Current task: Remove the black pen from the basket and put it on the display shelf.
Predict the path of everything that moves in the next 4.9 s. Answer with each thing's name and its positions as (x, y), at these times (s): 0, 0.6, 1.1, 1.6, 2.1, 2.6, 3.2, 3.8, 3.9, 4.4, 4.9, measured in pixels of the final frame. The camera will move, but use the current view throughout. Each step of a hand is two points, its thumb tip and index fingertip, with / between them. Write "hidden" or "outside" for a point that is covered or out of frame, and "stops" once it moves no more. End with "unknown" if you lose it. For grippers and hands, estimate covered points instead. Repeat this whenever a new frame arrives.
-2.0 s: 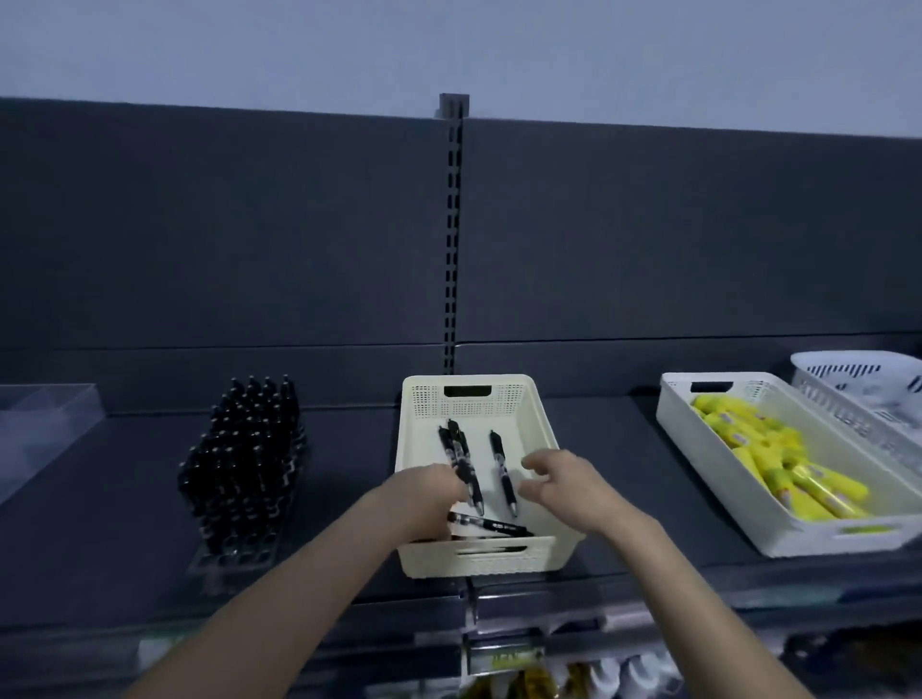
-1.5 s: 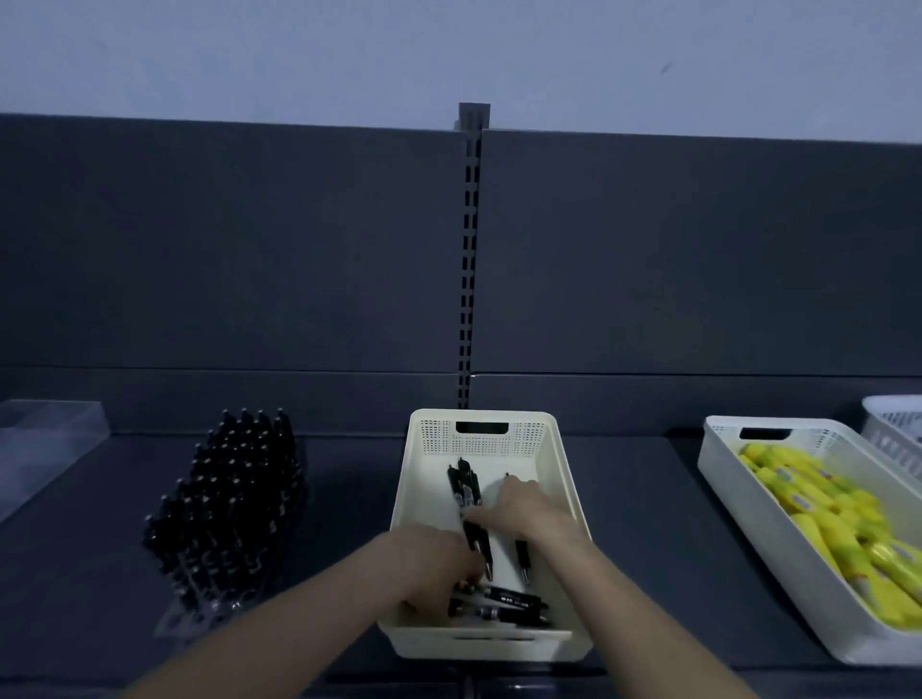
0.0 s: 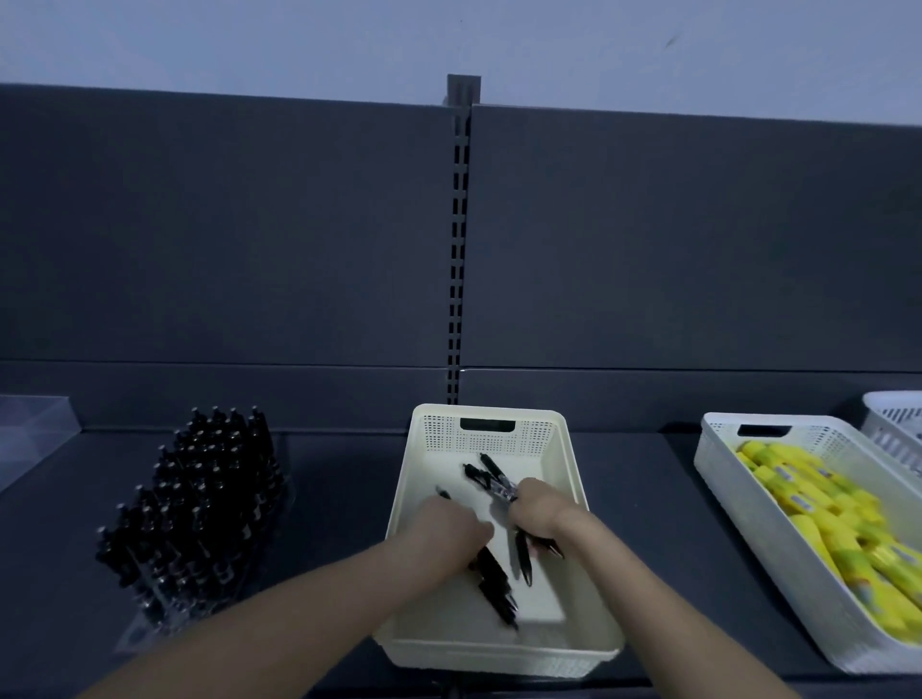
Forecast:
bunch of black pens: (483, 565) (468, 543) (467, 541) (459, 533) (456, 543) (449, 554) (435, 553) (415, 542) (460, 483) (450, 492) (471, 549)
bunch of black pens: (510, 507) (521, 500) (525, 496) (524, 489) (520, 490) (521, 491) (516, 503) (517, 494) (518, 493) (514, 496) (511, 502)
left hand: (460, 525)/(467, 517) (449, 495)/(454, 491) (464, 479)/(485, 474) (444, 441)/(460, 433) (440, 477)/(439, 461) (448, 501)/(462, 508) (443, 528)/(444, 508) (470, 459)/(481, 460) (463, 491)/(481, 496) (484, 515)/(465, 503) (496, 549)/(482, 526)
right hand: (513, 511)/(517, 525) (519, 505)/(514, 499) (527, 500)/(517, 498) (527, 499)/(515, 491) (515, 498)/(513, 495) (523, 502)/(514, 499) (532, 520)/(520, 514) (530, 515)/(515, 504) (531, 514)/(514, 503) (533, 515)/(517, 507) (520, 526)/(516, 511)

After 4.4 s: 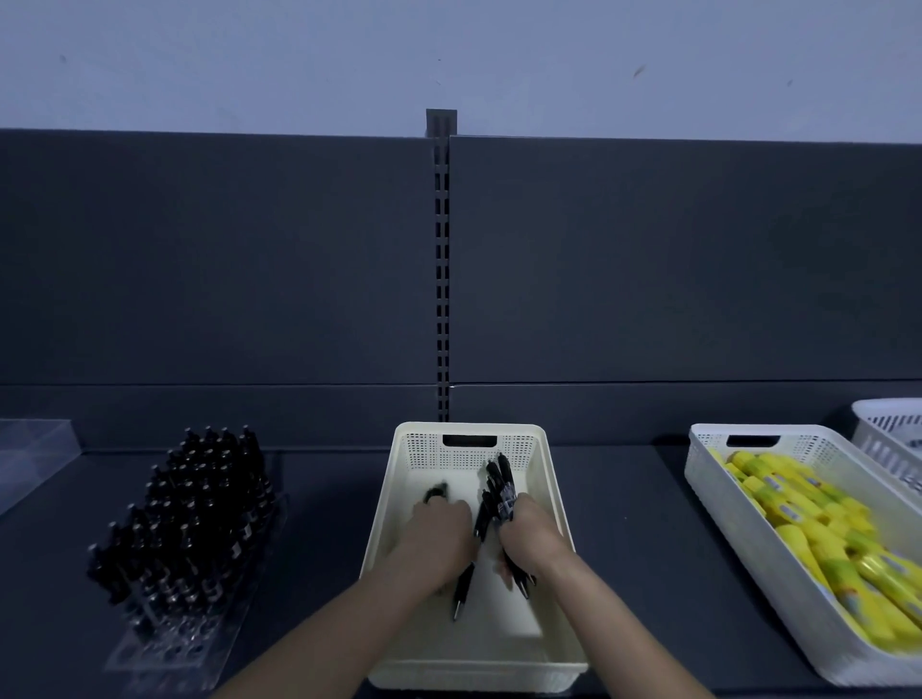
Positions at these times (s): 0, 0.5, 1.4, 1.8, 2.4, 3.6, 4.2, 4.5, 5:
bunch of black pens: (439, 507) (460, 564) (458, 499) (320, 569) outside outside outside outside outside
bunch of black pens: (504, 510) (501, 516) (512, 494) (376, 553) outside (180, 553) (186, 574) (174, 579) (184, 571)
left hand: (472, 530)/(455, 518) (485, 564)/(472, 541) (513, 501)/(500, 520) (397, 558)/(386, 576) (8, 672)/outside outside (6, 654)/outside (13, 659)/outside outside
right hand: (521, 529)/(505, 521) (509, 540)/(505, 525) (500, 523)/(483, 474) (352, 609)/(340, 528) outside (146, 591)/(156, 602) (150, 608)/(169, 617) (149, 603)/(156, 624) (160, 606)/(178, 611)

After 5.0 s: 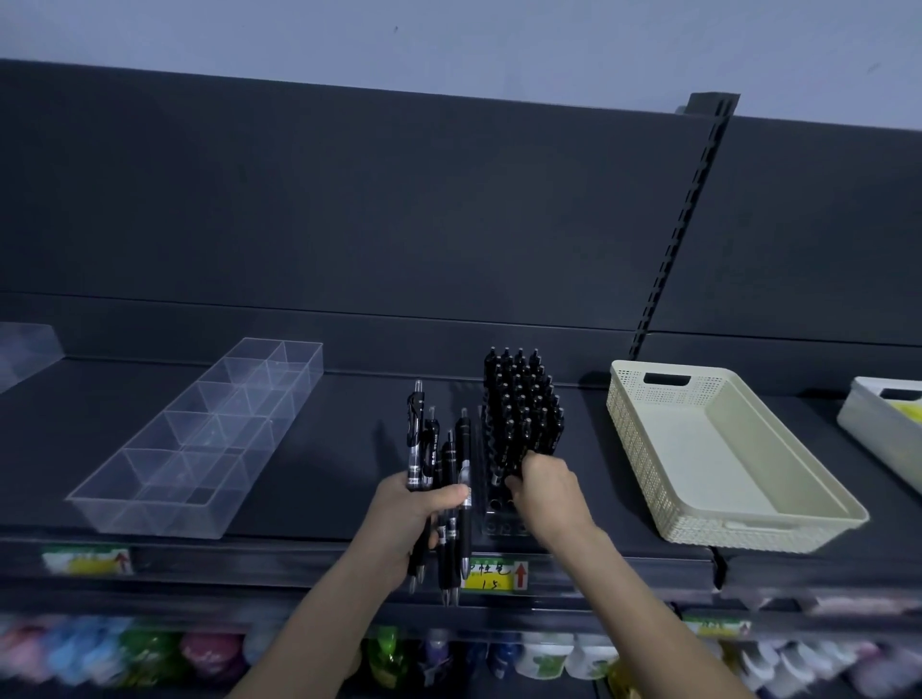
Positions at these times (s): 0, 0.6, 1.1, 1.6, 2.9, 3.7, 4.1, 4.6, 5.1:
bunch of black pens: (438, 490) (472, 471) (449, 487) (440, 483) (460, 490) (462, 489) (479, 486) (504, 486) (447, 488)
black pen: hidden (505, 469) (562, 437) (532, 454) hidden hidden hidden hidden hidden
black pen: hidden hidden hidden hidden hidden hidden (500, 519) (533, 524) (568, 449)
left hand: (473, 490)/(461, 488) (509, 489)/(499, 483) (483, 475)/(479, 482) (480, 474)/(474, 474) (504, 489)/(487, 497) (504, 493)/(485, 495) (521, 502)/(512, 500) (538, 509)/(529, 518) (483, 490)/(472, 499)
right hand: (516, 472)/(521, 479) (497, 457)/(509, 487) (557, 435)/(560, 447) (528, 463)/(534, 461) (528, 480)/(532, 478) (523, 477)/(535, 480) (517, 467)/(513, 483) (529, 479)/(556, 507) (570, 433)/(578, 451)

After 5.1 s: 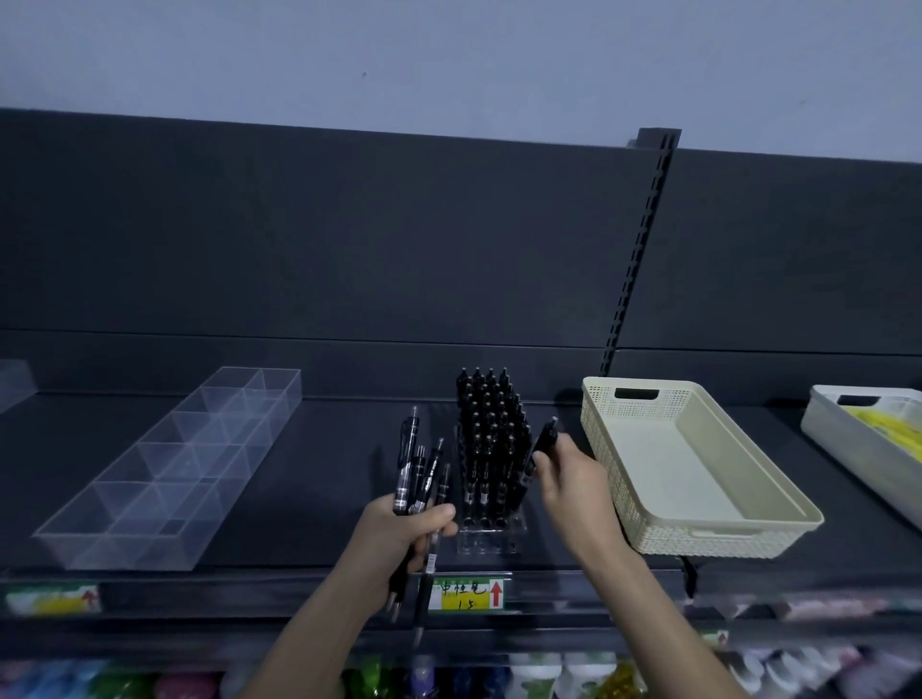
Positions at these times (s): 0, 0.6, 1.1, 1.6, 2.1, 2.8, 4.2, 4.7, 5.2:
bunch of black pens: (418, 507) (410, 509) (419, 499) (389, 511) (389, 519) (417, 505) (429, 513) (462, 496) (424, 480)
black pen: (534, 464) (523, 484) hidden hidden hidden hidden hidden hidden hidden
black pen: hidden hidden (444, 548) (485, 470) (477, 487) hidden hidden hidden hidden
black pen: hidden hidden hidden hidden hidden (463, 508) (504, 481) hidden hidden
black pen: hidden hidden hidden hidden hidden hidden hidden (500, 484) (542, 465)
left hand: (453, 508)/(442, 518) (446, 522)/(430, 519) (460, 516)/(451, 518) (406, 501)/(408, 521) (414, 520)/(410, 525) (467, 515)/(458, 539) (440, 523)/(458, 521) (482, 521)/(498, 519) (434, 501)/(445, 514)
right hand: (536, 448)/(543, 466) (520, 486)/(523, 489) (456, 494)/(466, 524) (481, 455)/(490, 471) (470, 489)/(484, 495) (459, 491)/(475, 523) (494, 491)/(501, 486) (499, 490)/(500, 528) (538, 464)/(547, 485)

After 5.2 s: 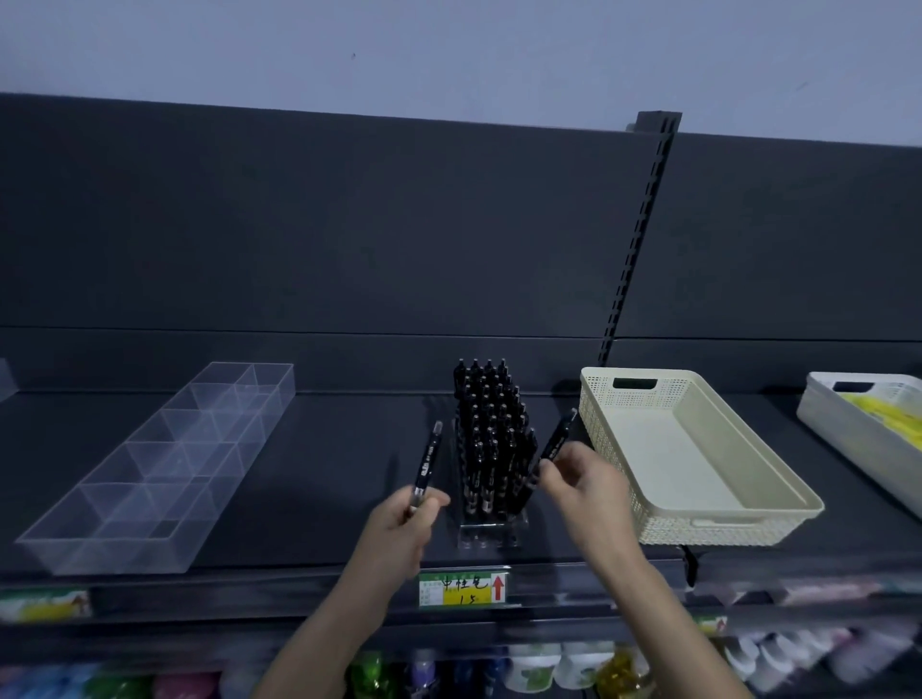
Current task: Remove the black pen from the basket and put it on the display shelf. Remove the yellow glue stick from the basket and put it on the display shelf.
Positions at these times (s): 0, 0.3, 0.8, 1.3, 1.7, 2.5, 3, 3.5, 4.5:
black pen: (545, 458) (514, 471) hidden hidden hidden hidden hidden hidden hidden
black pen: hidden hidden (488, 518) (572, 468) (531, 482) hidden hidden hidden hidden
cream plastic basket: (686, 455) (686, 455) (686, 455) (686, 455) (686, 455) (686, 455) (686, 455) (695, 457) (669, 440)
white basket of yellow glue sticks: (867, 428) (867, 428) (867, 428) (867, 428) (867, 428) (867, 428) (867, 428) (867, 428) outside
left hand: (434, 497)/(446, 510) (435, 505)/(444, 513) (490, 533)/(495, 518) (470, 528)/(484, 497) (461, 536)/(480, 503) (461, 535)/(480, 510) (611, 569)/(603, 513) (647, 483)/(669, 479) outside/(906, 428)
right hand: (540, 458)/(549, 479) (507, 481)/(511, 491) (502, 505)/(500, 509) (569, 469)/(583, 485) (524, 485)/(535, 491) (542, 521)/(547, 496) (706, 583)/(700, 547) (913, 567)/(895, 532) outside

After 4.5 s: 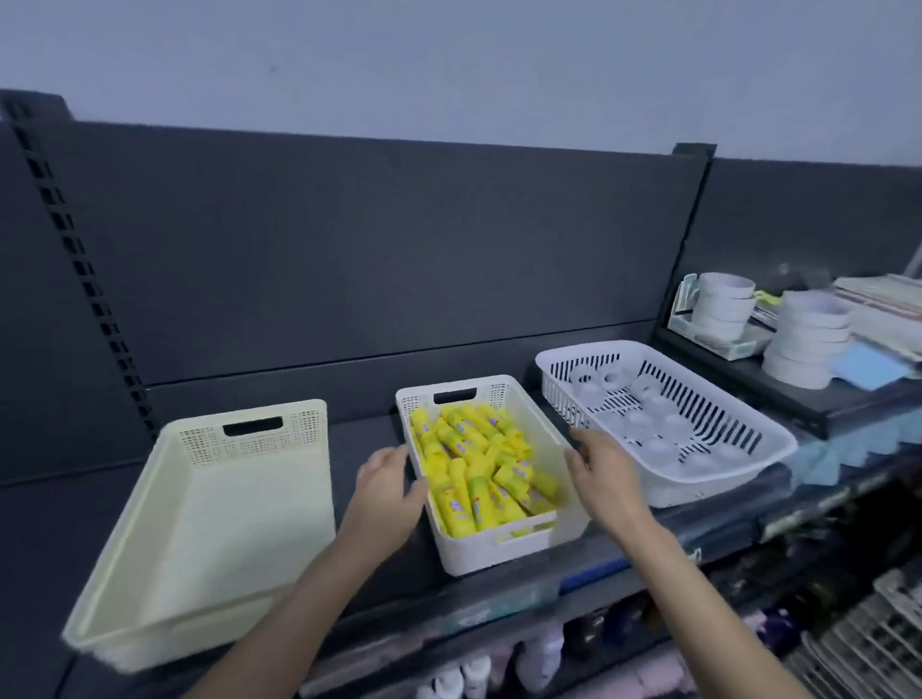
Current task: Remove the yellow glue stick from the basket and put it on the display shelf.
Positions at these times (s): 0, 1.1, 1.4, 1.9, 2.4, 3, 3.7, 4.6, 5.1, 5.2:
white basket of yellow glue sticks: (487, 468) (449, 424) (265, 640) hidden hidden outside outside outside stops
left hand: (427, 473)/(413, 451) (368, 454)/(385, 490) outside unknown
right hand: (570, 453)/(571, 432) (563, 359)/(575, 382) (409, 467)/(458, 484) unknown

